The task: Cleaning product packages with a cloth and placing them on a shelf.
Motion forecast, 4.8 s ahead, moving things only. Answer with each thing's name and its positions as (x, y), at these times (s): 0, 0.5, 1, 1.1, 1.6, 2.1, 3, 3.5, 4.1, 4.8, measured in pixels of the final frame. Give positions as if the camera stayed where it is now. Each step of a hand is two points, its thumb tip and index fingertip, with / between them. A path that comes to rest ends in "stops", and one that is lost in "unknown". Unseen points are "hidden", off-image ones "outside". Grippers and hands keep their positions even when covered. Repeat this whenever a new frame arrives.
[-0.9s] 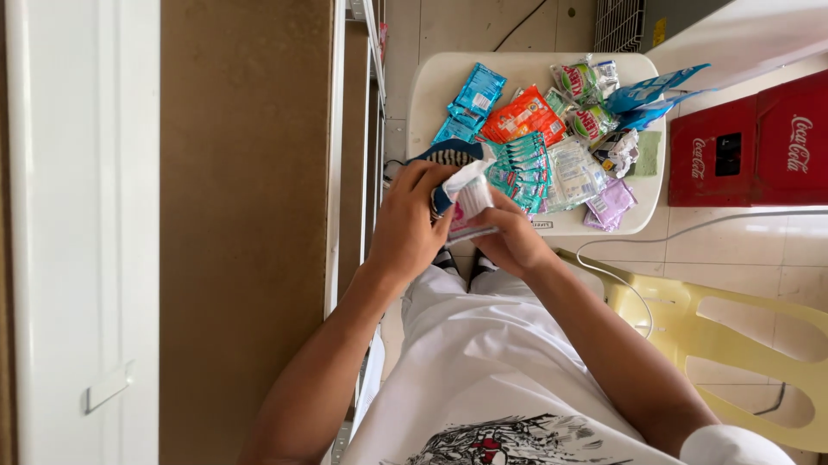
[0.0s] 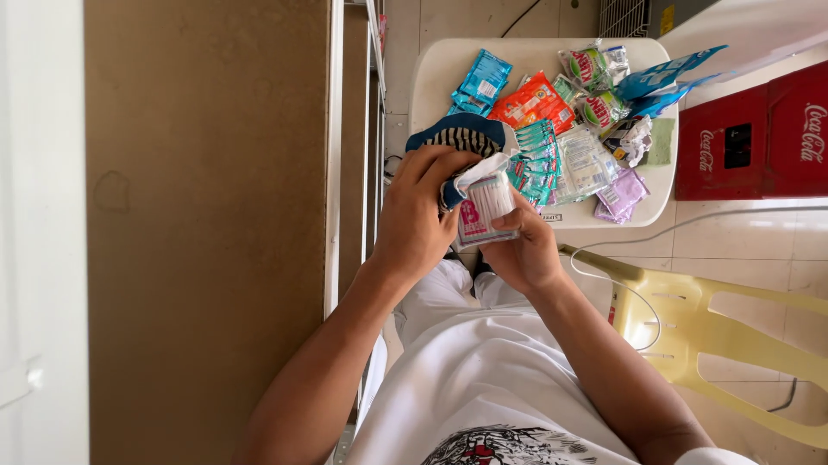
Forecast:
blue and striped cleaning cloth: (462, 147) (465, 143) (460, 149) (461, 147) (456, 158) (468, 162) (482, 173) (480, 176) (476, 158) (483, 162)
clear pack of cotton swabs with pink label: (484, 211) (485, 208) (482, 212) (480, 215) (481, 219) (478, 221) (486, 241) (485, 243) (498, 199) (499, 212)
left hand: (464, 185)/(478, 162) (461, 178)/(474, 158) (456, 184)/(463, 162) (466, 193)/(479, 167) (464, 196)/(465, 171) (471, 202)/(478, 174) (484, 215)/(512, 186) (477, 208)/(510, 183) (469, 197)/(480, 161) (483, 196)/(483, 178)
right hand: (497, 231)/(473, 177) (500, 231)/(476, 169) (496, 231)/(472, 175) (492, 236)/(468, 179) (495, 234)/(473, 167) (486, 237)/(467, 175) (493, 239)/(480, 202) (493, 241)/(483, 208) (525, 210)/(486, 164) (494, 227)/(481, 209)

